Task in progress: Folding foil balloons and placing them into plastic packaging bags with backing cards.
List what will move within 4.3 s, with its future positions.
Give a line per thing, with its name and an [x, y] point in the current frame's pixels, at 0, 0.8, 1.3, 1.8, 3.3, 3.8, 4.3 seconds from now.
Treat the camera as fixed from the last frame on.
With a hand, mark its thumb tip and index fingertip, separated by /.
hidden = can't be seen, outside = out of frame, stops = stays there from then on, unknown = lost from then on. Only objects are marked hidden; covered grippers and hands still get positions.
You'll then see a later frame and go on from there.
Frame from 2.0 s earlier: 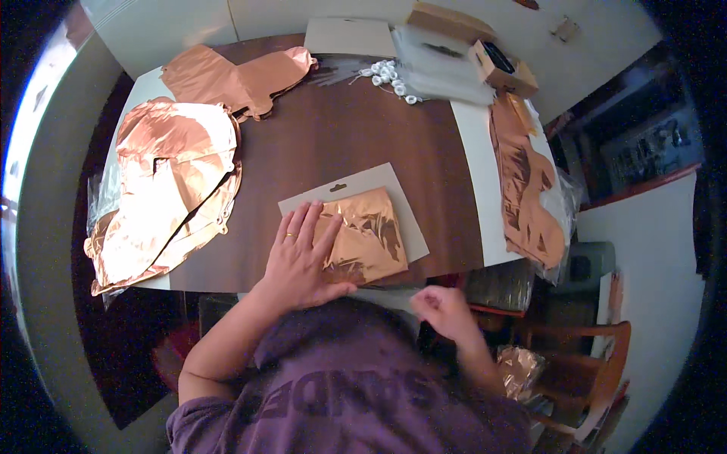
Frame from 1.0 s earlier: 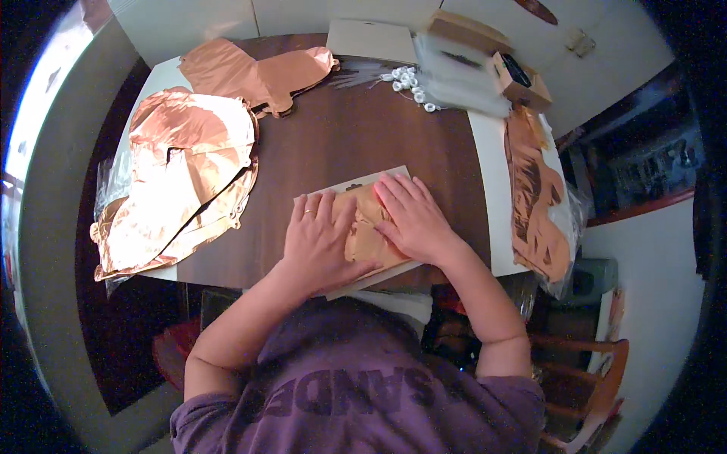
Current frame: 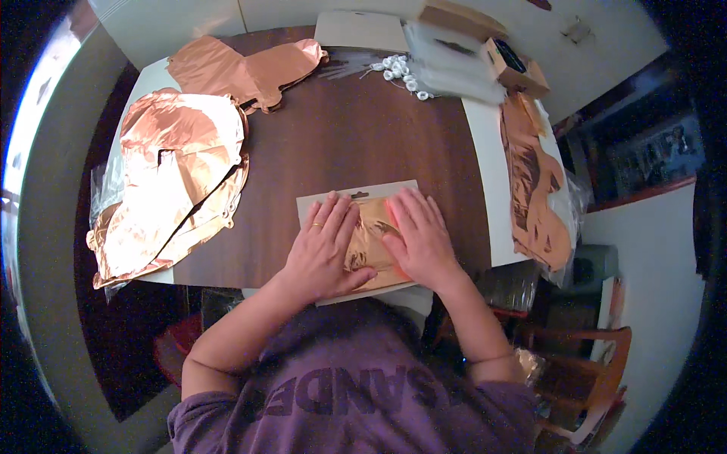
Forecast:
folded rose-gold foil balloon: [370, 242] [392, 263] [428, 253] [465, 238] [396, 287] [385, 271] [361, 281]
cardboard backing card: [365, 238] [392, 257] [425, 246] [462, 233] [392, 284] [382, 266] [355, 278]
clear plastic packaging bag: hidden hidden [453, 59] [456, 64] [357, 197] [364, 198] [348, 241]
left hand: [373, 272]/[352, 209] [338, 194]/[327, 160] [435, 63]/[430, 57] [447, 41]/[441, 40] [344, 251]/[337, 244] [351, 264]/[362, 249] [314, 270]/[297, 227]
right hand: [387, 236]/[393, 198] [412, 289]/[421, 267] [441, 283]/[439, 273] [471, 281]/[476, 261] [424, 306]/[423, 294] [403, 296]/[399, 291] [387, 305]/[377, 299]

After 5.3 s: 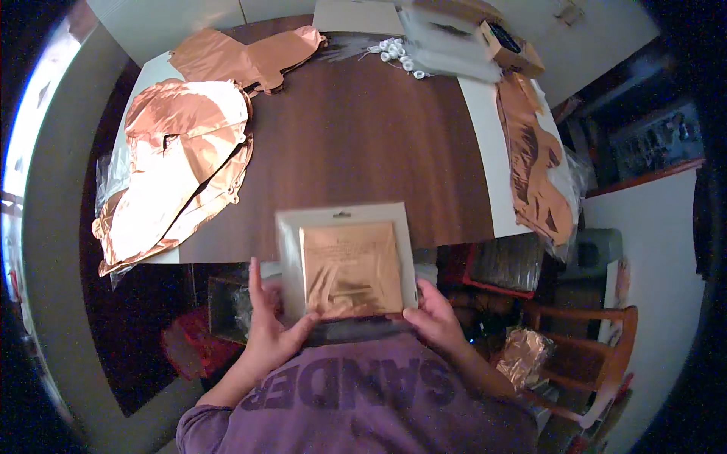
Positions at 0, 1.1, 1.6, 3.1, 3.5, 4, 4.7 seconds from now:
folded rose-gold foil balloon: [350, 270] [364, 218] [353, 209] [347, 206] [351, 205] [354, 204] [355, 200]
cardboard backing card: [346, 263] [358, 211] [348, 203] [341, 200] [347, 200] [349, 199] [351, 194]
clear plastic packaging bag: [345, 266] [357, 213] [347, 205] [341, 204] [348, 204] [349, 203] [352, 199]
thin clear plastic straw: hidden hidden hidden [420, 206] [384, 275] [405, 248] hidden
left hand: [313, 313]/[272, 262] [342, 271]/[347, 223] [335, 263]/[348, 226] [347, 262]/[356, 238] [348, 252]/[350, 242] [355, 255]/[355, 247] [356, 254]/[362, 241]
right hand: [403, 308]/[399, 280] [422, 261]/[423, 265] [392, 255]/[396, 218] [436, 210]/[426, 194] [397, 288]/[396, 279] [401, 269]/[405, 228] [417, 255]/[416, 235]

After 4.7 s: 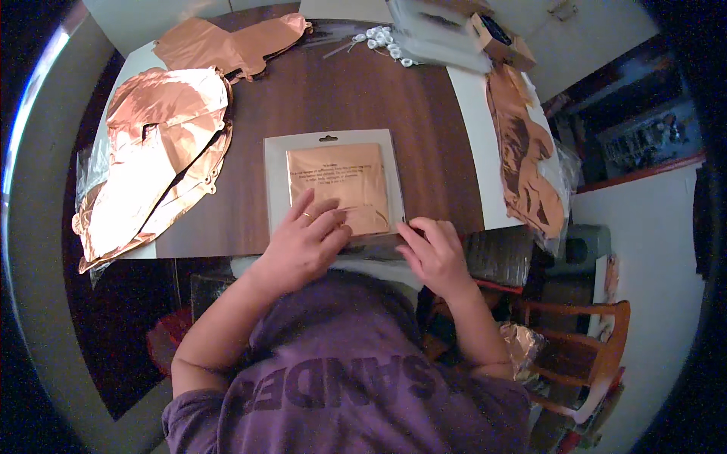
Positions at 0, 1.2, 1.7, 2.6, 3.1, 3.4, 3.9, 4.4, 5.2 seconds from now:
folded rose-gold foil balloon: [337, 190] [329, 180] [329, 180] [329, 186] [333, 184] [333, 184] [333, 184] [341, 207] [316, 215]
cardboard backing card: [333, 184] [326, 175] [325, 176] [325, 181] [328, 179] [328, 179] [328, 179] [336, 201] [311, 210]
clear plastic packaging bag: [334, 188] [326, 181] [327, 181] [325, 188] [329, 185] [329, 185] [329, 185] [336, 203] [311, 210]
left hand: [338, 248]/[345, 233] [348, 248]/[367, 225] [348, 249]/[368, 224] [346, 269]/[353, 255] [222, 332]/[211, 333] [201, 317]/[197, 320] [216, 300]/[212, 299] [288, 270]/[288, 257] [304, 270]/[324, 240]
right hand: [403, 248]/[402, 226] [403, 243]/[408, 233] [404, 248]/[409, 239] [381, 252]/[389, 248] [383, 255]/[390, 250] [394, 260]/[401, 253] [406, 264]/[404, 227] [393, 253]/[393, 240] [426, 231]/[434, 215]

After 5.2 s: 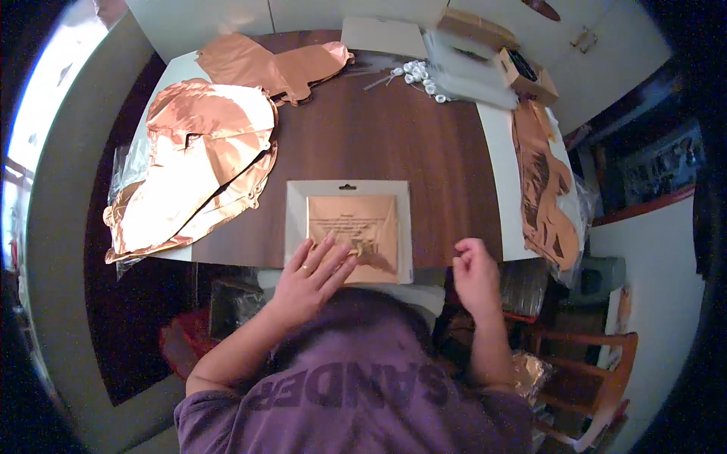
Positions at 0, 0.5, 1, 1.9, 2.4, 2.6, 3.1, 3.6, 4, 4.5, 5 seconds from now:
folded rose-gold foil balloon: [353, 237] [487, 223] [529, 316] hidden hidden hidden hidden hidden hidden hidden hidden
cardboard backing card: [349, 232] [470, 206] [531, 302] hidden hidden hidden hidden hidden hidden hidden hidden
clear plastic packaging bag: [349, 232] [472, 208] [530, 307] hidden hidden hidden hidden hidden hidden hidden hidden
rose-gold letter A foil balloon: [197, 155] [197, 155] [197, 155] [197, 155] [197, 150] [204, 143] [306, 139] [361, 186] [393, 162] stops
left hand: [334, 286]/[356, 260] [345, 305]/[368, 292] [303, 322]/[318, 309] [206, 221]/[198, 199] [205, 205]/[205, 194] [222, 184]/[216, 183] [237, 176]/[233, 142] [277, 166]/[272, 139] [280, 151]/[274, 123] [332, 195]/[339, 157] [447, 170]/[459, 150]
right hand: [450, 259]/[458, 244] [522, 251]/[518, 233] [537, 335]/[540, 333] [462, 273]/[461, 269] [337, 231]/[332, 223] [253, 164]/[240, 148] [394, 154]/[380, 146] [413, 211]/[415, 170] [452, 168]/[453, 155] [523, 143]/[532, 148] [531, 137]/[533, 142]

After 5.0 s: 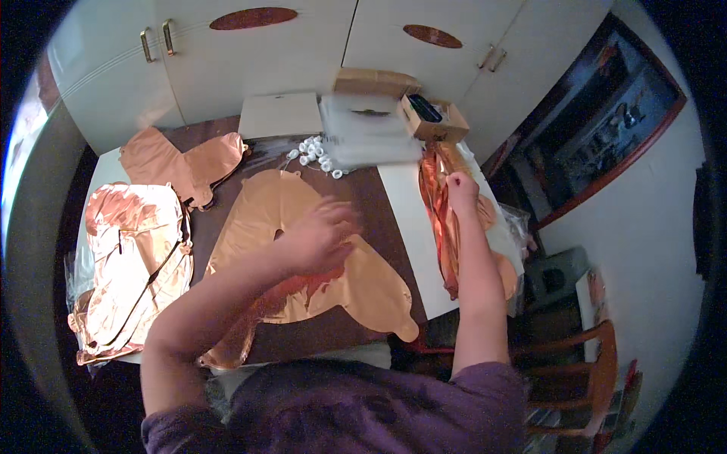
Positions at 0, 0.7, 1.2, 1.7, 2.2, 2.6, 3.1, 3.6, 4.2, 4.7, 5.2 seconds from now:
rose-gold foil letter balloon: [461, 218] [512, 233] [592, 292] [296, 262] [296, 261] [303, 262] stops
rose-gold letter Y foil balloon: [184, 166] [184, 166] [184, 166] [184, 166] [184, 166] [180, 165] [180, 164] [185, 164] [162, 130] [149, 142] [274, 252]
left hand: [348, 249]/[358, 226] [439, 223]/[428, 180] [428, 214]/[423, 176] [234, 311]/[225, 273] [217, 263]/[212, 246] [210, 201]/[209, 198] [202, 179]/[203, 183] [201, 187]/[202, 184] [153, 124]/[150, 132] [170, 143]/[173, 137] [259, 334]/[258, 310]
right hand: [443, 178]/[447, 181] [557, 221]/[555, 221] [633, 260]/[631, 253] [269, 183]/[275, 185] [281, 226]/[279, 208] [249, 206]/[246, 194] [222, 203]/[220, 197] [214, 183]/[218, 182] [208, 194]/[217, 163] [217, 146]/[236, 86] [350, 315]/[343, 300]

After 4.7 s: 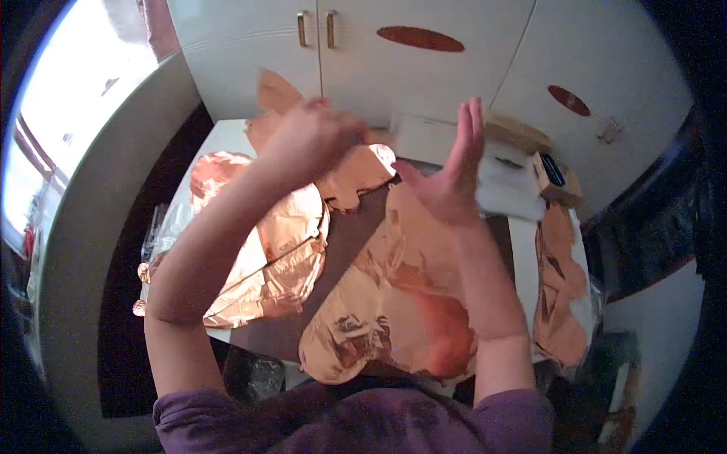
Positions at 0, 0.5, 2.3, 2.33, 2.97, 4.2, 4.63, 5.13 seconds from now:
rose-gold letter A foil balloon: [352, 312] [352, 312] [412, 335] [413, 334] [416, 335] [399, 319] stops
rose-gold letter Y foil balloon: [312, 127] [430, 278] [429, 292] [429, 291] [432, 289] [426, 287] stops
left hand: [343, 138]/[346, 133] [369, 344]/[380, 322] [410, 322]/[422, 303] [413, 323]/[424, 304] [424, 328]/[439, 309] [419, 338]/[441, 311] [413, 348]/[443, 306] [426, 322]/[440, 301]
right hand: [396, 159]/[439, 112] [463, 347]/[463, 332] [465, 363]/[460, 363] [465, 363]/[459, 362] [471, 361]/[461, 363] [433, 350]/[449, 316] stops

